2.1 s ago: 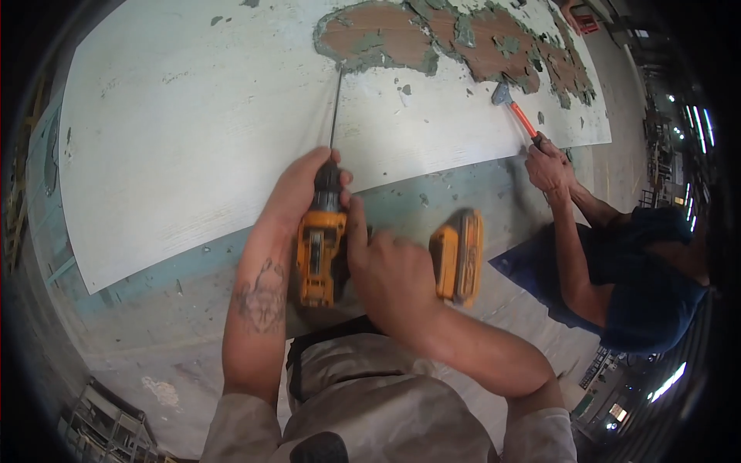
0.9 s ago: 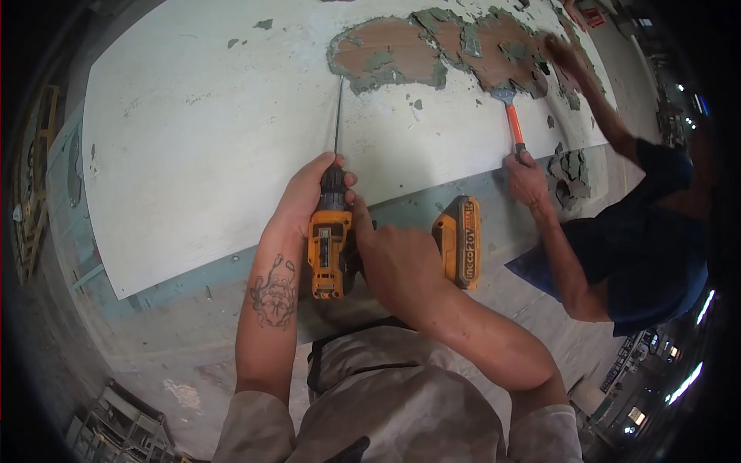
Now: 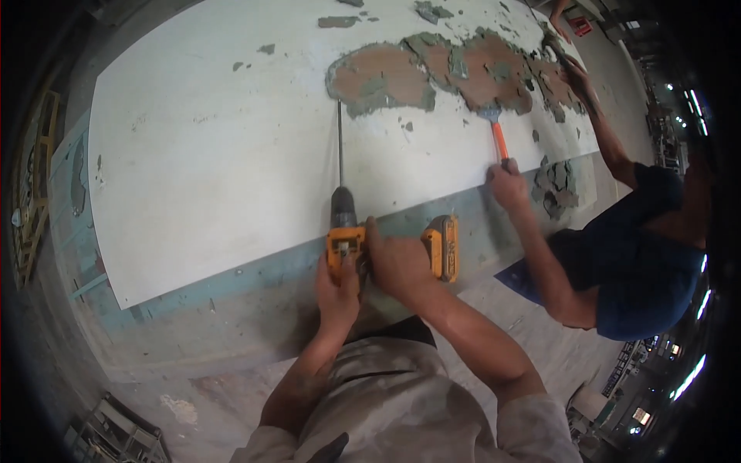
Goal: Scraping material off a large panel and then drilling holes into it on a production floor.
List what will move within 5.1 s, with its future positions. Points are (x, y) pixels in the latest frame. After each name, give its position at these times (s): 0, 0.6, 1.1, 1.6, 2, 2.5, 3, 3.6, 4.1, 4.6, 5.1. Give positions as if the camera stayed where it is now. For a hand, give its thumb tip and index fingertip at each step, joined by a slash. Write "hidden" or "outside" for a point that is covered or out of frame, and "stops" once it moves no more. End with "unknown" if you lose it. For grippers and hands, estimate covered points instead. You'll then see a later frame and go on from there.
yellow and black cordless drill with long bit: (346, 245) (345, 242) (342, 238) (344, 243) (337, 245) (343, 249) (342, 247) (345, 257) (345, 252) (335, 244) (330, 241)
left hand: (347, 258)/(338, 246) (348, 249)/(344, 248) (344, 243)/(352, 251) (346, 249)/(354, 256) (335, 251)/(348, 259) (334, 253)/(350, 264) (337, 254)/(347, 266) (343, 251)/(354, 264) (340, 249)/(353, 264) (327, 247)/(343, 260) (320, 240)/(335, 255)
right hand: (376, 262)/(375, 218) (372, 249)/(374, 231) (363, 253)/(367, 226) (361, 262)/(367, 232) (357, 270)/(366, 238) (366, 269)/(373, 244) (368, 268)/(374, 244) (375, 261)/(377, 237) (371, 263)/(377, 240) (358, 264)/(365, 241) (351, 263)/(362, 240)

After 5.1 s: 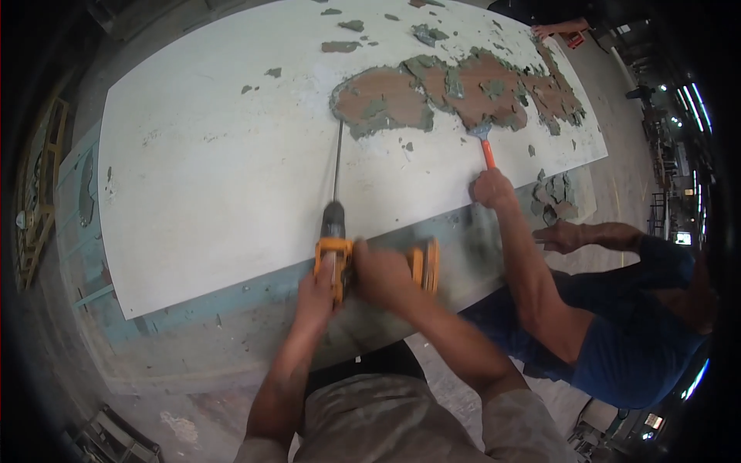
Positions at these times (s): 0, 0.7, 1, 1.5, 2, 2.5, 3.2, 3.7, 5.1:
yellow and black cordless drill with long bit: (335, 258) (333, 252) (334, 245) (329, 241) (334, 272) (340, 281) (347, 264) (342, 260) (345, 274)
left hand: (325, 256)/(340, 271) (324, 249)/(338, 266) (324, 242)/(339, 260) (320, 238)/(333, 259) (324, 273)/(336, 289) (325, 279)/(345, 293) (329, 264)/(357, 279) (326, 257)/(350, 278) (324, 268)/(350, 285)
right hand: (356, 279)/(366, 257) (352, 273)/(363, 251) (356, 268)/(367, 245) (351, 268)/(360, 244) (355, 298)/(362, 268) (366, 304)/(372, 275) (377, 292)/(382, 260) (374, 286)/(378, 256) (373, 295)/(377, 266)

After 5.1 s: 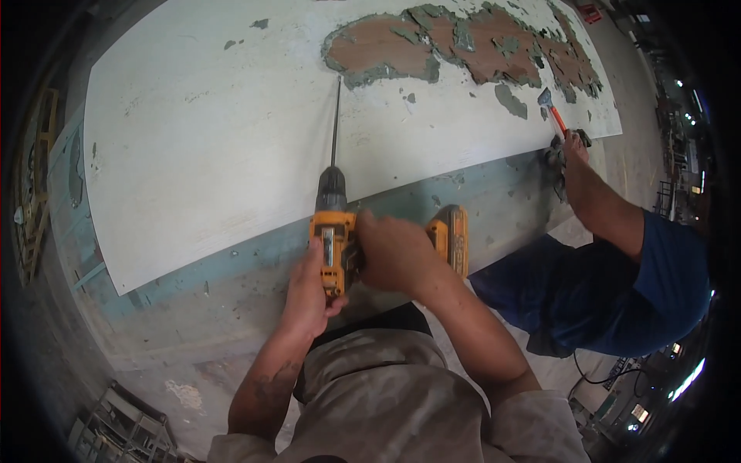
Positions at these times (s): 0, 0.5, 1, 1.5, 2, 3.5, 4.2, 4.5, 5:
yellow and black cordless drill with long bit: (335, 238) (327, 209) (319, 187) (330, 153) (387, 296) (377, 254) (361, 227) (365, 272) (390, 290)
left hand: (311, 232)/(341, 250) (307, 206)/(337, 227) (298, 189)/(325, 212) (308, 149)/(329, 179) (335, 62)/(338, 42) (362, 188)/(369, 194) (349, 164)/(361, 175) (354, 207)/(364, 211) (345, 156)/(340, 151)
right hand: (367, 262)/(371, 229) (357, 245)/(363, 208) (341, 229)/(355, 193) (346, 197)/(363, 167) (401, 311)/(402, 276) (416, 266)/(399, 215) (399, 246)/(389, 194) (398, 293)/(388, 234) (386, 312)/(397, 271)

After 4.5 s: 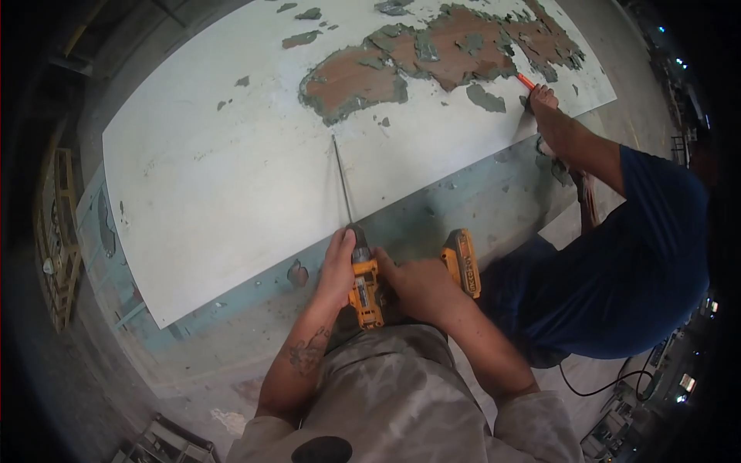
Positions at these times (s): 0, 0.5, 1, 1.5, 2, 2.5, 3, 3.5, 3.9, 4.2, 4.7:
yellow and black cordless drill with long bit: (366, 285) (390, 298) (456, 292) (464, 267) (467, 264) (479, 236) (482, 232) (486, 211) (501, 197) (495, 195) (493, 200)
left hand: (348, 230)/(361, 232) (334, 187)/(332, 182) (347, 127)/(331, 101) (344, 127)/(331, 103) (341, 125)/(330, 100) (338, 123)/(328, 100) (339, 123)/(328, 101) (338, 122)/(328, 99) (412, 198)/(415, 200) (371, 184)/(364, 176) (323, 184)/(299, 171)
right hand: (398, 300)/(381, 250) (388, 318)/(394, 280) (432, 294)/(429, 285) (447, 266)/(437, 260) (446, 266)/(441, 259) (452, 240)/(448, 234) (454, 233)/(448, 224) (467, 217)/(458, 208) (481, 206)/(472, 199) (480, 205)/(470, 199) (482, 214)/(472, 207)

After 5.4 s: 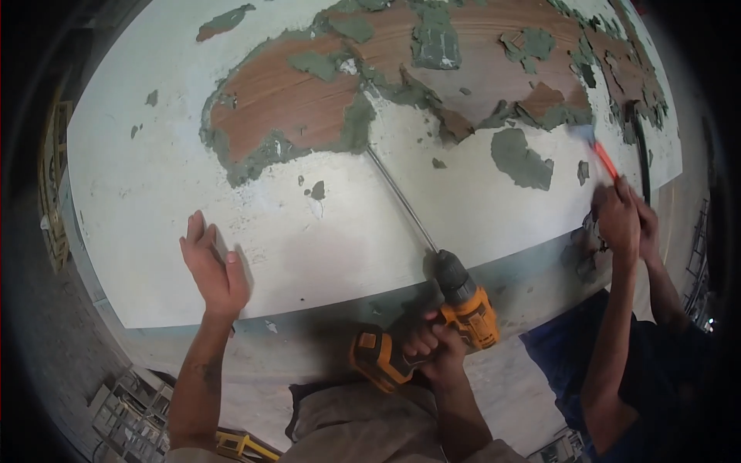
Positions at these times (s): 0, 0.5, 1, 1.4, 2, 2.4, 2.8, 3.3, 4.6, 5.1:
yellow and black cordless drill with long bit: (468, 316) (453, 305) (462, 298) (415, 318) (460, 291) (444, 304) (452, 357) (452, 305) (423, 373) (422, 382)
left hand: (228, 249)/(204, 224) (235, 257)/(210, 230) (233, 253)/(211, 227) (234, 255)/(212, 227) (232, 249)/(213, 220) (234, 257)/(213, 231) (234, 253)/(215, 227) (319, 169)/(281, 115) (208, 355)/(267, 350) (179, 373)/(220, 336)
right hand: (443, 321)/(433, 310) (429, 319)/(420, 308) (431, 311)/(422, 300) (388, 322)/(381, 311) (431, 305)/(422, 294) (427, 325)/(418, 314) (409, 353)/(400, 337) (422, 311)/(411, 300) (376, 363)/(357, 379) (357, 389)/(330, 412)

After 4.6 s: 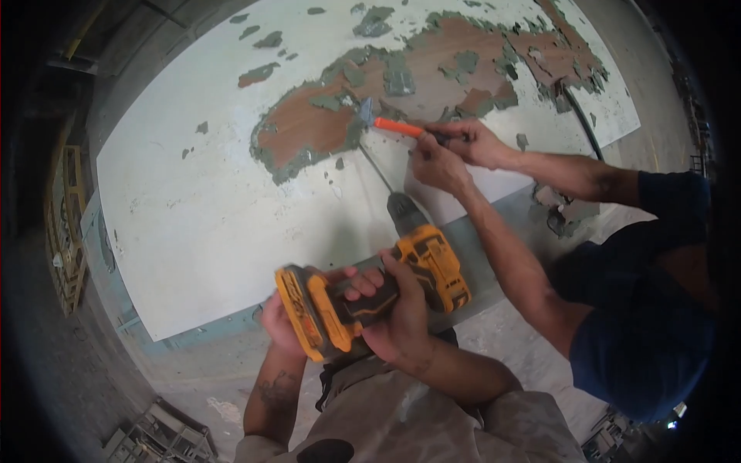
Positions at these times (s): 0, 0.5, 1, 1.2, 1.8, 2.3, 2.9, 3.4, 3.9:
yellow and black cordless drill with long bit: (424, 264) (419, 245) (423, 261) (424, 262) (411, 247) (418, 265) (408, 325) (431, 296) (403, 286)
left hand: (269, 287)/(316, 276) (255, 278)/(293, 243) (282, 280)/(338, 280) (291, 273)/(311, 265) (298, 247)/(280, 231) (295, 248)/(279, 233) (295, 247)/(279, 233) (293, 244)/(274, 230) (285, 250)/(267, 233)
right hand: (392, 253)/(381, 266) (381, 228)/(368, 249) (384, 265)/(383, 255) (380, 269)/(385, 257) (349, 264)/(361, 245) (385, 279)/(390, 260) (401, 328)/(402, 309) (392, 310)/(390, 295) (391, 296)/(376, 289)

